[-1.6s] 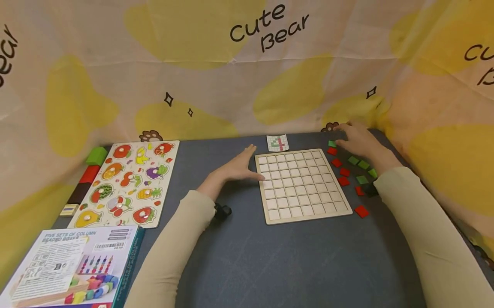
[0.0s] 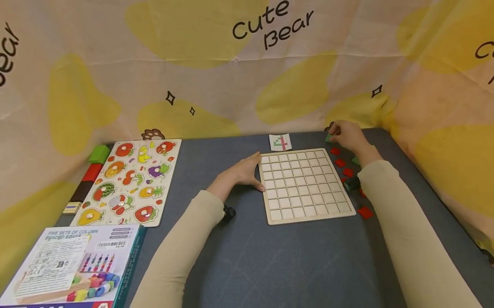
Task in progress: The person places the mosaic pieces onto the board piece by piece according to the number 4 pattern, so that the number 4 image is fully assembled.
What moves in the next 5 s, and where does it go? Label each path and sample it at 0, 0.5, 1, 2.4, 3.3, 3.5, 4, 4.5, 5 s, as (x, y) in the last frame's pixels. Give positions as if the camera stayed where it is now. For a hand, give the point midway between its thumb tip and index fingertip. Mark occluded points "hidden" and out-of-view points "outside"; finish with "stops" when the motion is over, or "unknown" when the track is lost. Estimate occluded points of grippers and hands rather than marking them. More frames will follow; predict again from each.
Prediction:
green square mosaic tile: (329, 139) (304, 153) stops
green square mosaic tile: hidden (354, 144) (354, 144) (354, 147) (296, 163) stops
right hand: (327, 137) (300, 149) (299, 153) (351, 146) (293, 160) (292, 161) (299, 158) (360, 143) (370, 150)

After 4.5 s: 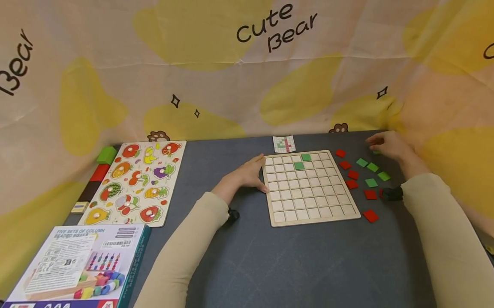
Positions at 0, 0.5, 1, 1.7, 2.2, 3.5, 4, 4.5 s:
green square mosaic tile: (376, 151) (377, 153) (358, 148) (294, 170) (291, 175) stops
green square mosaic tile: (373, 167) (373, 167) (373, 167) (373, 167) (373, 167) (373, 167) (372, 163) (314, 161)
right hand: (365, 145) (375, 152) (355, 148) (292, 166) (288, 173) (368, 163) (370, 162) (312, 160)

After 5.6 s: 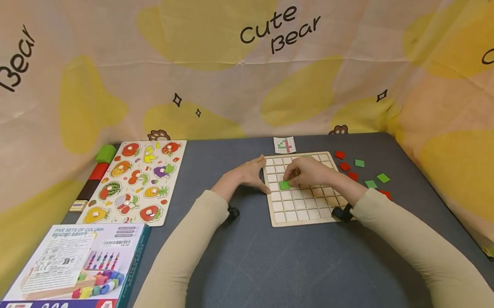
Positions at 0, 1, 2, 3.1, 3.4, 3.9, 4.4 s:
green square mosaic tile: (360, 163) (359, 162) (318, 173) (286, 195) stops
right hand: (285, 182) (356, 163) (315, 171) (286, 191) (311, 175) (368, 171) (376, 177)

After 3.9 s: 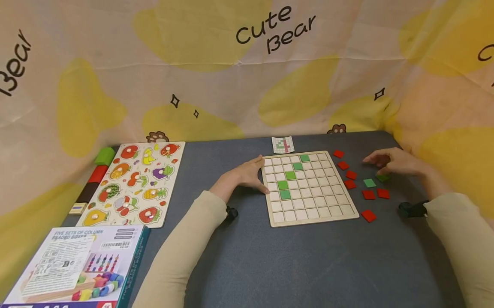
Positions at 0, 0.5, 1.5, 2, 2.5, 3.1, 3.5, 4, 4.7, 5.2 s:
green square mosaic tile: (382, 177) (379, 173) (309, 180) (296, 193) stops
green square mosaic tile: (369, 182) (369, 182) (369, 182) (369, 182) (369, 182) (369, 182) (367, 181) (358, 174) (307, 192) (306, 193)
right hand: (366, 170) (375, 176) (309, 179) (293, 190) (300, 187) (358, 180) (360, 183) (353, 174) (304, 190) (304, 187)

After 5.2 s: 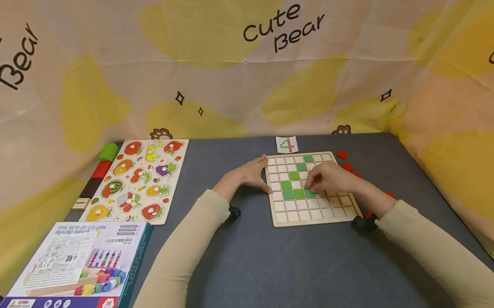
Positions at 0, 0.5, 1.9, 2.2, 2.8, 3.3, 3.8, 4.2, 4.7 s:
red square mosaic tile: (343, 155) (343, 155) (312, 165) stops
red square mosaic tile: (347, 167) (347, 167) (347, 167) (347, 167) (347, 167) (348, 166) (336, 159) (314, 173) (314, 174)
right hand: (308, 188) (341, 155) (310, 163) (310, 165) (338, 161) (345, 167) (334, 159) (314, 171) (314, 173)

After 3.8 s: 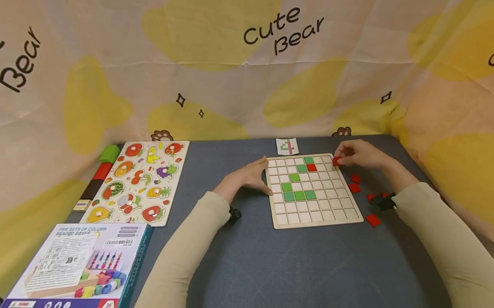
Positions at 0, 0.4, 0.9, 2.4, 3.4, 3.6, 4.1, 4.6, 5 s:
red square mosaic tile: (337, 161) (314, 174) stops
red square mosaic tile: (355, 179) (355, 179) hidden (352, 171) (317, 184) stops
red square mosaic tile: (354, 188) (354, 188) (354, 188) (354, 188) (354, 188) (354, 188) (354, 188) (354, 188) (351, 176)
right hand: (334, 161) (314, 173) (314, 175) (349, 170) (315, 182) (317, 183) (346, 178) (353, 189) (349, 176)

